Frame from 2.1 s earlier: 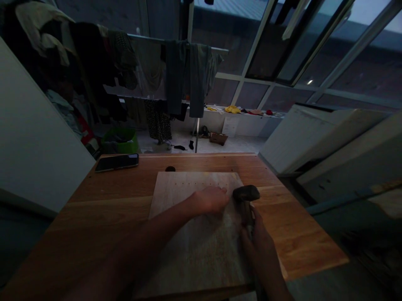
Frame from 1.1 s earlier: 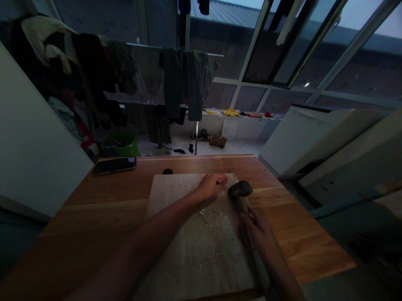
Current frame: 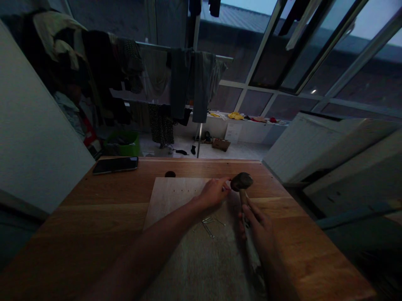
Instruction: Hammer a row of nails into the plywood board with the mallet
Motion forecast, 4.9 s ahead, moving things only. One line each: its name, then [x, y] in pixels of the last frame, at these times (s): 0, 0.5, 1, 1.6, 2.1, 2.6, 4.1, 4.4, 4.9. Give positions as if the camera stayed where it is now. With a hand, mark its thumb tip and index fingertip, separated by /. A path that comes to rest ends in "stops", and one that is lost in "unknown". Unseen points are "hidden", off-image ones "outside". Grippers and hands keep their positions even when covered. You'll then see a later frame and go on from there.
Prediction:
mallet with dark head and pale handle: [246, 209] [247, 209] [254, 216] [250, 214] [254, 208] [239, 209] stops
small metal nail: hidden hidden hidden [231, 196] [222, 186] [222, 187] [221, 191] stops
small metal nail: hidden hidden hidden hidden hidden hidden [213, 196] [211, 185] [213, 187]
left hand: [228, 192]/[233, 182] [228, 191]/[232, 182] [225, 219]/[231, 208] [226, 202]/[232, 204] [221, 190]/[224, 190] [220, 191]/[223, 183] [212, 204]/[212, 203] [210, 189]/[211, 191] [211, 192]/[214, 194]
right hand: [242, 205]/[239, 198] [243, 206]/[239, 199] [249, 203]/[252, 209] [246, 204]/[248, 203] [251, 197]/[252, 200] [237, 201]/[238, 202] [235, 200]/[238, 202] [236, 201]/[238, 201] [233, 203]/[235, 200]

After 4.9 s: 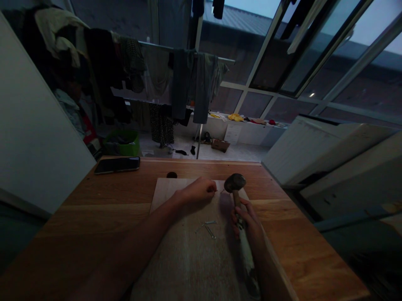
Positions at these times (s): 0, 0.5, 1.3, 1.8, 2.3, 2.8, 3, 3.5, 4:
mallet with dark head and pale handle: [239, 211] [233, 211] [229, 214] [233, 212] [238, 212] [237, 211] [237, 211] [232, 206] [223, 210]
left hand: [212, 194]/[215, 195] [214, 193]/[214, 193] [212, 192]/[214, 195] [214, 201]/[213, 192] [215, 229]/[212, 225] [201, 190]/[202, 193] [201, 192]/[203, 195] [203, 193]/[206, 194] [203, 193]/[207, 195]
right hand: [235, 205]/[236, 202] [231, 208]/[229, 204] [227, 207]/[224, 206] [233, 205]/[230, 204] [237, 204]/[236, 204] [237, 203]/[236, 203] [237, 203]/[235, 203] [229, 199]/[228, 200] [221, 205]/[220, 202]

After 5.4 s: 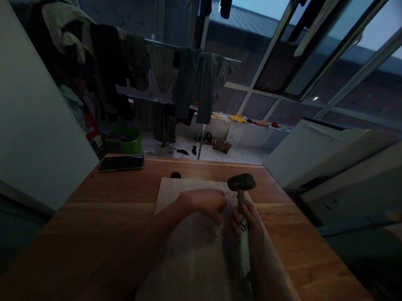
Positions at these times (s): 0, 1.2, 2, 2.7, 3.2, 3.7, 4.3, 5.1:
mallet with dark head and pale handle: [242, 212] [233, 210] [218, 212] [222, 211] [239, 212] [238, 211] [222, 210] [214, 213]
left hand: [218, 224]/[218, 216] [200, 190]/[202, 190] [200, 193]/[205, 187] [200, 193]/[205, 184] [220, 233]/[220, 237] [218, 229]/[223, 234] [195, 192]/[197, 191] [194, 193]/[198, 189]
right hand: [242, 205]/[242, 209] [229, 202]/[228, 200] [216, 206]/[216, 204] [220, 204]/[219, 203] [238, 202]/[236, 201] [237, 202]/[235, 199] [220, 204]/[221, 203] [210, 206]/[211, 204]

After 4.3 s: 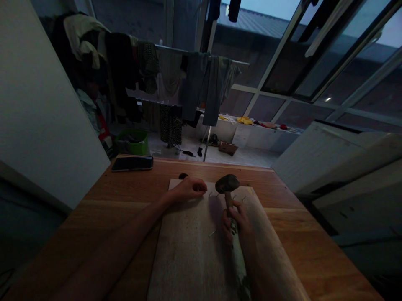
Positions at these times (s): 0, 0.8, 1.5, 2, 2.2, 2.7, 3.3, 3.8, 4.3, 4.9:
mallet with dark head and pale handle: [231, 213] [223, 215] [237, 212] [245, 212] [246, 213] [239, 212] [217, 211] [211, 214] [237, 210] [229, 211]
right hand: [229, 207]/[229, 206] [220, 208]/[219, 206] [236, 205]/[233, 202] [244, 205]/[242, 203] [245, 205]/[243, 204] [239, 206]/[233, 200] [216, 206]/[215, 205] [210, 207]/[210, 206] [236, 205]/[233, 199] [229, 205]/[227, 202]

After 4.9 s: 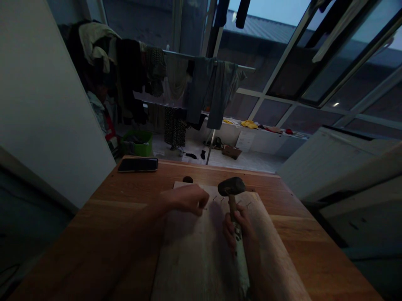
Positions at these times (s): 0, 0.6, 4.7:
mallet with dark head and pale handle: [234, 217] [225, 218] [244, 252]
small metal nail: [203, 208] [194, 194] [198, 196]
left hand: [199, 213]/[202, 211] [193, 196]/[194, 195] [196, 199]/[196, 198]
right hand: [235, 211]/[232, 207] [223, 211]/[222, 209] [294, 246]/[290, 233]

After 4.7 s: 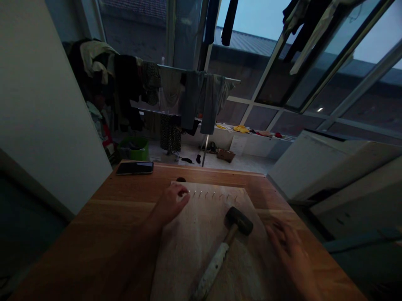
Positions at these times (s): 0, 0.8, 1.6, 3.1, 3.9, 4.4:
left hand: [187, 195]/[186, 195] [199, 180]/[193, 185] [197, 192]/[202, 193] [208, 204]/[208, 203] [187, 222]/[190, 211] [162, 243]/[169, 225]
right hand: [269, 232]/[268, 223] [245, 180]/[237, 185] [226, 195]/[221, 196] [214, 203]/[208, 205] [263, 253]/[261, 247] [265, 278]/[256, 265]

